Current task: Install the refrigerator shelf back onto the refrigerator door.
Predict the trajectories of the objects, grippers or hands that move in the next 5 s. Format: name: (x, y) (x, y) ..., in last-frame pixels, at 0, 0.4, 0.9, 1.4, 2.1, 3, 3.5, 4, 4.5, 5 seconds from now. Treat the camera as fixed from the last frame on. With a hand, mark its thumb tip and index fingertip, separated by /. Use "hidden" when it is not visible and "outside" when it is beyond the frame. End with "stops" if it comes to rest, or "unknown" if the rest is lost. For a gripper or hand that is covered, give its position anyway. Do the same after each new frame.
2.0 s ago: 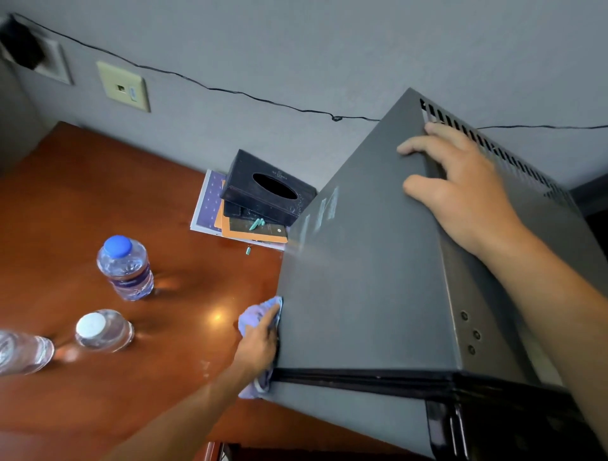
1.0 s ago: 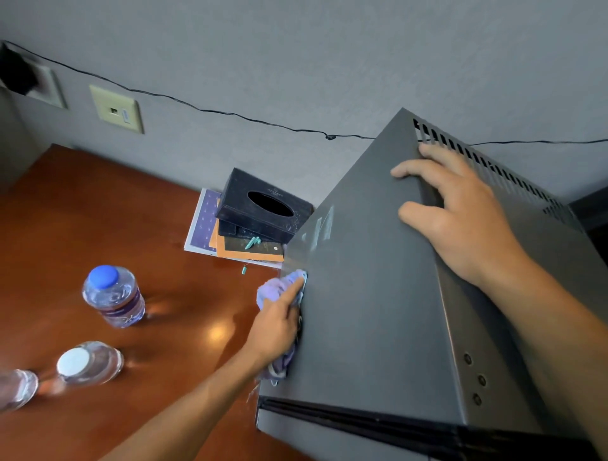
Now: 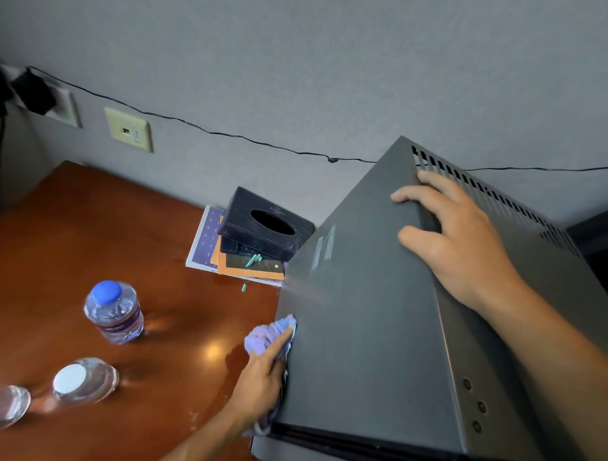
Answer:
purple cleaning cloth: (270, 361) (283, 312) (323, 335) (280, 320) (290, 314) (299, 306) (285, 298) (322, 330) (273, 300) (319, 295)
left hand: (279, 355)/(294, 327) (294, 286)/(302, 277) (343, 309)/(359, 266) (294, 298)/(303, 280) (305, 288)/(318, 274) (318, 273)/(330, 250) (304, 261)/(312, 254) (339, 305)/(367, 261) (283, 285)/(292, 267) (335, 281)/(352, 256)
right hand: (404, 232)/(389, 197) (405, 231)/(390, 198) (405, 233)/(389, 197) (406, 231)/(391, 197) (405, 233)/(390, 198) (406, 232)/(390, 197) (405, 233)/(390, 197) (406, 233)/(389, 198) (405, 232)/(391, 197) (410, 221)/(389, 196)

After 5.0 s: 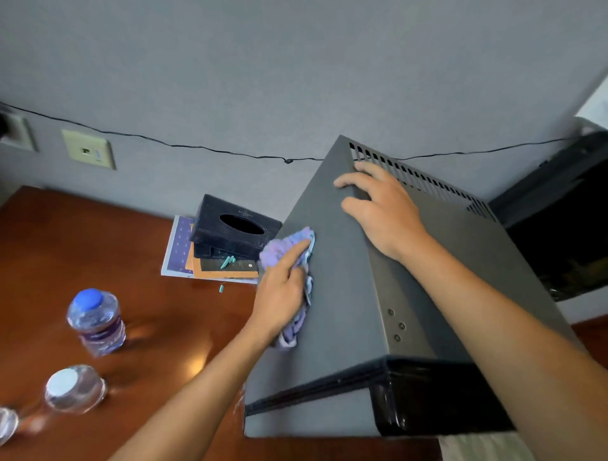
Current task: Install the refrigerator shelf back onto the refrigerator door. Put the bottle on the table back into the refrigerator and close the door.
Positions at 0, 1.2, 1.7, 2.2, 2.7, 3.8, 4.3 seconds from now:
purple cleaning cloth: (288, 280) outside (446, 455) (419, 361) outside (407, 395) (407, 395)
mini fridge door: (389, 404) (389, 404) (389, 404) (389, 404) (389, 404) (389, 404) outside
left hand: (299, 264)/(311, 241) outside outside (484, 367)/(471, 321) (482, 368)/(474, 320) (481, 356)/(466, 305) outside
right hand: (347, 202)/(331, 185) outside outside (483, 447)/(508, 439) outside outside outside/(549, 430)

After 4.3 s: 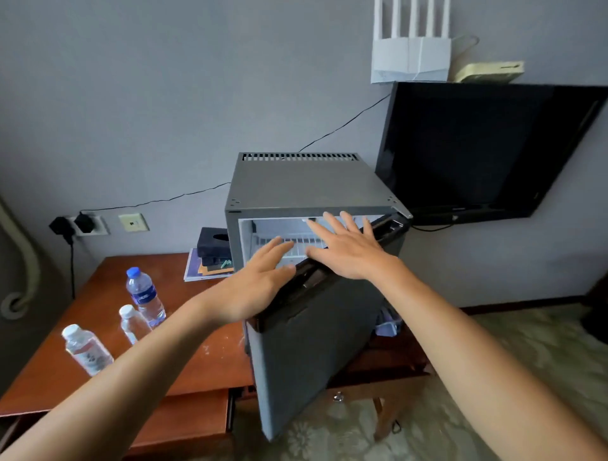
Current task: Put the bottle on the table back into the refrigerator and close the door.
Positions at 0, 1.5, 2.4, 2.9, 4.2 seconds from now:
mini fridge door: (323, 337) (474, 333) stops
clear bottle with white cap: (136, 328) (136, 328) (139, 318) (161, 339) (415, 384)
left hand: (293, 262)/(293, 241) (205, 356)/(175, 320) (106, 362)/(76, 338) (167, 365)/(149, 329) (378, 388)/(395, 365)
right hand: (306, 245)/(311, 218) (220, 345)/(217, 303) (129, 335)/(125, 333) (165, 341)/(160, 337) (406, 411)/(425, 386)

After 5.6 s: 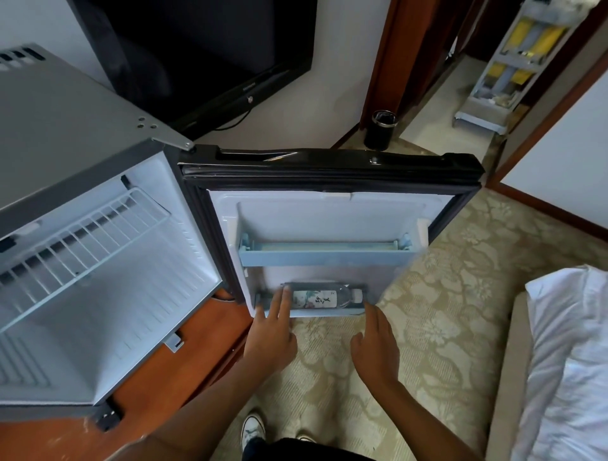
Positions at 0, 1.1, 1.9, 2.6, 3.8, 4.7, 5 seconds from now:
mini fridge door: (328, 238) (328, 238) (328, 238) (328, 238) (328, 238) (307, 234) (309, 231)
clear bottle with white cap: outside outside outside outside (252, 341) (307, 223) (315, 220)
left hand: (288, 330)/(287, 286) (205, 440)/(155, 413) outside outside (254, 387)/(230, 347) (286, 243)/(301, 201) (293, 247)/(311, 195)
right hand: (360, 336)/(368, 305) (220, 419)/(199, 382) outside outside (286, 348)/(275, 317) (386, 165)/(388, 148) (383, 171)/(389, 148)

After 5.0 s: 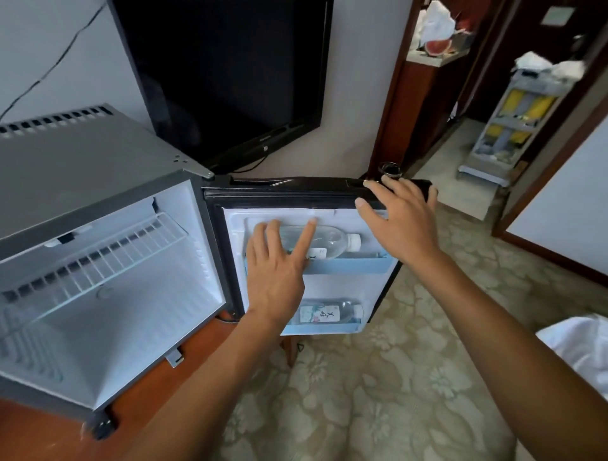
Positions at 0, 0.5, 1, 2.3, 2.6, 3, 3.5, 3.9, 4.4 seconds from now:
mini fridge door: (312, 264) (309, 265) (309, 266) (324, 255) stops
clear bottle with white cap: (309, 242) (308, 243) (340, 246) hidden hidden hidden hidden hidden (331, 247)
bottle with blue cap and label: outside outside outside outside outside outside outside outside (151, 360)
left hand: (288, 263)/(302, 217) (279, 292)/(276, 241) (305, 303)/(323, 248) outside outside outside outside outside (163, 387)/(128, 371)
right hand: (361, 200)/(368, 183) (369, 201)/(368, 182) (368, 207)/(369, 184) outside outside outside outside outside (151, 366)/(154, 324)

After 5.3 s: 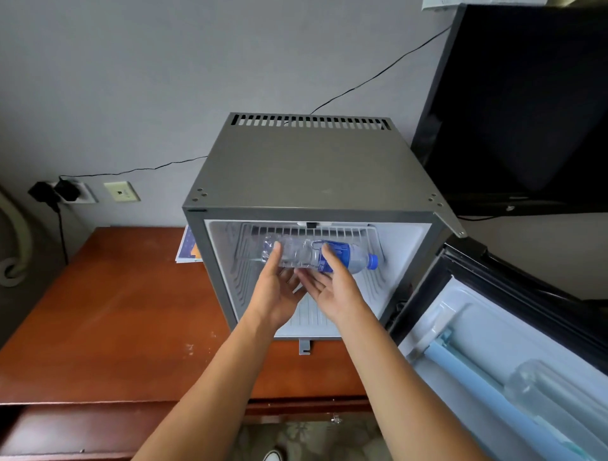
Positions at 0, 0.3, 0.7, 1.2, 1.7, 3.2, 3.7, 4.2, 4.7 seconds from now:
mini fridge door: (513, 375) (513, 375) (513, 375) (513, 375) (513, 375) (513, 375) outside outside (296, 338)
bottle with blue cap and label: (315, 256) (310, 245) (313, 236) (317, 228) (317, 228) (317, 228) (317, 228) (317, 228) hidden
left hand: (282, 245)/(301, 253) (284, 232)/(302, 249) (303, 244)/(296, 261) (299, 239)/(304, 245) (298, 277)/(295, 267) outside/(547, 414) outside/(499, 417) (327, 431)/(283, 326) (241, 227)/(228, 178)
right hand: (317, 249)/(314, 253) (320, 234)/(311, 259) (319, 226)/(312, 247) (326, 243)/(314, 246) (318, 270)/(314, 263) (590, 427)/outside outside (335, 402)/(357, 387) (287, 266)/(319, 198)

